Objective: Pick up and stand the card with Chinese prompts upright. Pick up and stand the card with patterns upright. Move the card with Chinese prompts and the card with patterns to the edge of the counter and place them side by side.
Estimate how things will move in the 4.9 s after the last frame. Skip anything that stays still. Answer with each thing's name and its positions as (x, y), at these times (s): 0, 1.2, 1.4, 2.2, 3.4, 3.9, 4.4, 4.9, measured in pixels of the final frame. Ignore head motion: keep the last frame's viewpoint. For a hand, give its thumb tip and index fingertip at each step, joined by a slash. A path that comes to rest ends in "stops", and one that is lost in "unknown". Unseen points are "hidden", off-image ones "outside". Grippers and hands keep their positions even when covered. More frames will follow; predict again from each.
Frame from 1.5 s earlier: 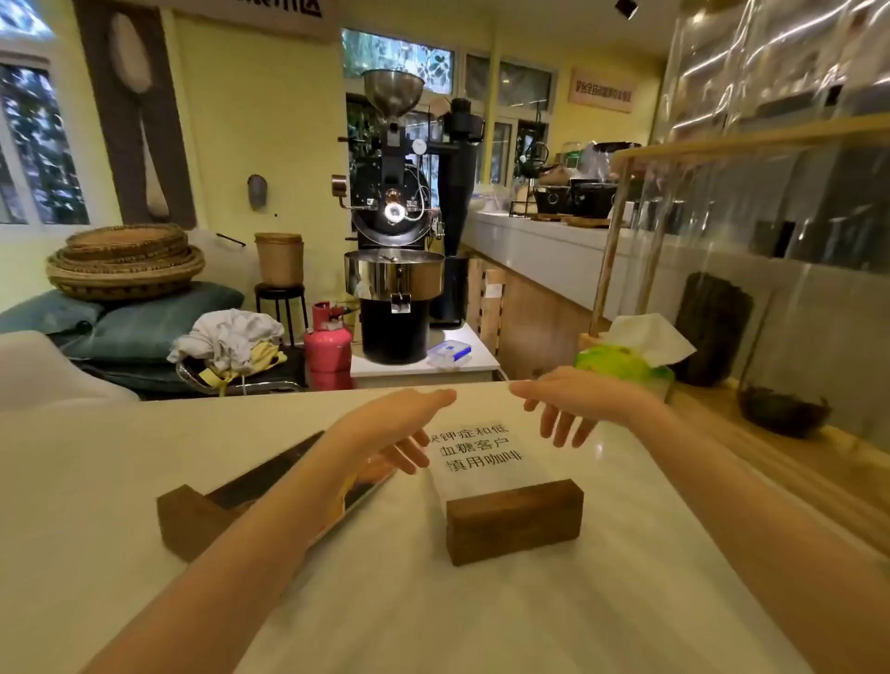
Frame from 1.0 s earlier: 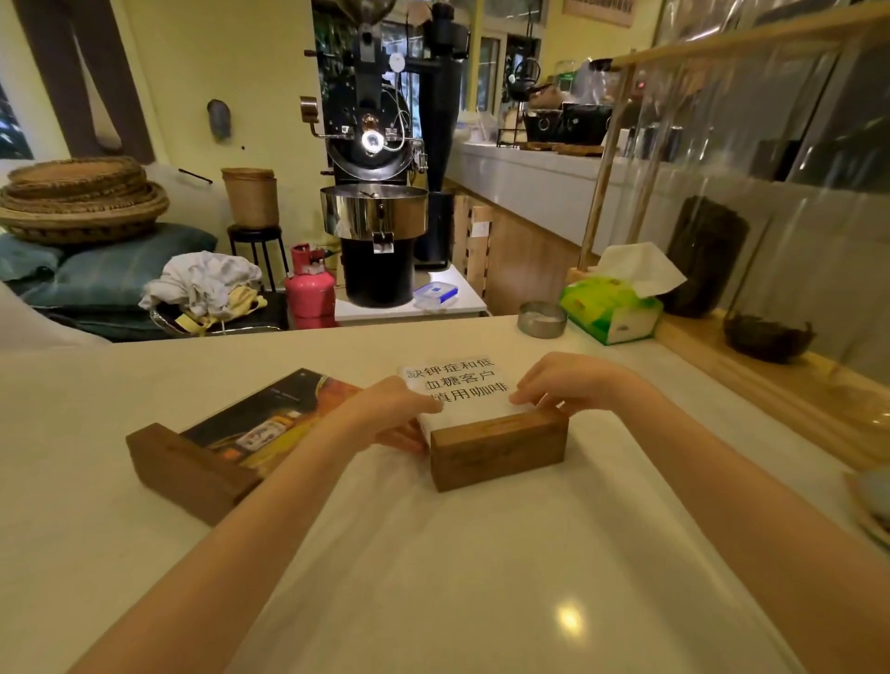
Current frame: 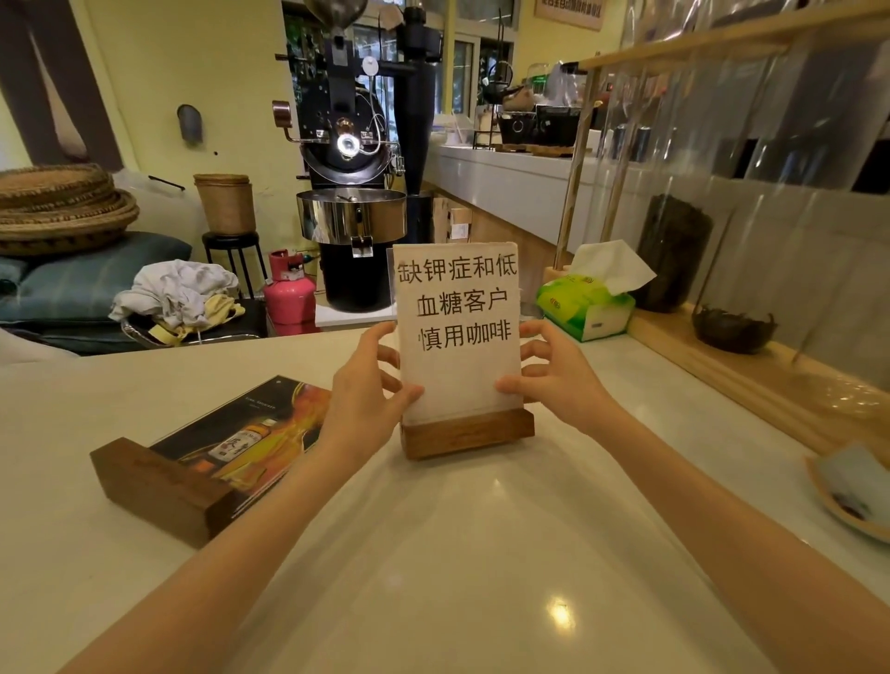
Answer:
white Chinese text card with wooden base: (460, 347) (476, 362) (476, 362) (476, 362) (476, 362) (476, 362) (484, 364) (525, 358)
orange and black patterned card with wooden base: (234, 449) (234, 449) (234, 449) (248, 435) (274, 377) (273, 380) (278, 375) (353, 352)
left hand: (423, 385)/(398, 319) (289, 363)/(298, 358) (242, 380)/(250, 374) (224, 413)/(219, 405) (244, 385)/(234, 359) (329, 436)/(215, 352) (347, 440)/(227, 351) (406, 414)/(311, 326)
right hand: (493, 382)/(507, 335) (304, 410)/(324, 385) (293, 419)/(306, 435) (259, 453)/(288, 440) (308, 421)/(331, 378) (450, 392)/(456, 377) (505, 393)/(506, 356) (556, 388)/(544, 349)

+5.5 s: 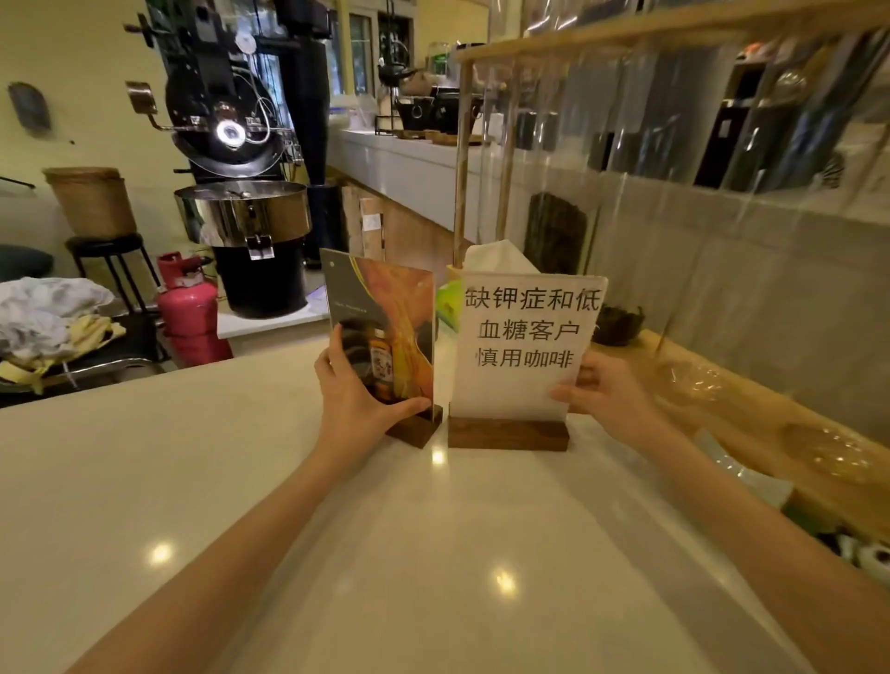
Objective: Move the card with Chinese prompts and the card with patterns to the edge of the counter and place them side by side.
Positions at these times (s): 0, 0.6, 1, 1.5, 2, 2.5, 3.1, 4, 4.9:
white Chinese text card with wooden base: (524, 359) (605, 350) (625, 351) (637, 352) (640, 350) stops
orange and black patterned card with wooden base: (384, 345) (490, 315) (520, 309) (545, 303) (551, 304) (548, 302) (549, 298) (559, 293) (564, 293)
left hand: (429, 401)/(344, 318) (518, 370)/(453, 290) (535, 374)/(489, 284) (556, 366)/(516, 274) (563, 364)/(521, 277) (555, 353)/(535, 307) (535, 371)/(539, 354) (552, 369)/(548, 355) (578, 393)/(589, 373)
right hand: (549, 390)/(546, 354) (628, 385)/(630, 357) (647, 385)/(654, 359) (657, 386)/(671, 358) (658, 385)/(672, 360) (686, 290)/(700, 266) (562, 252)/(574, 262) (572, 242)/(578, 252) (638, 277)/(635, 275)

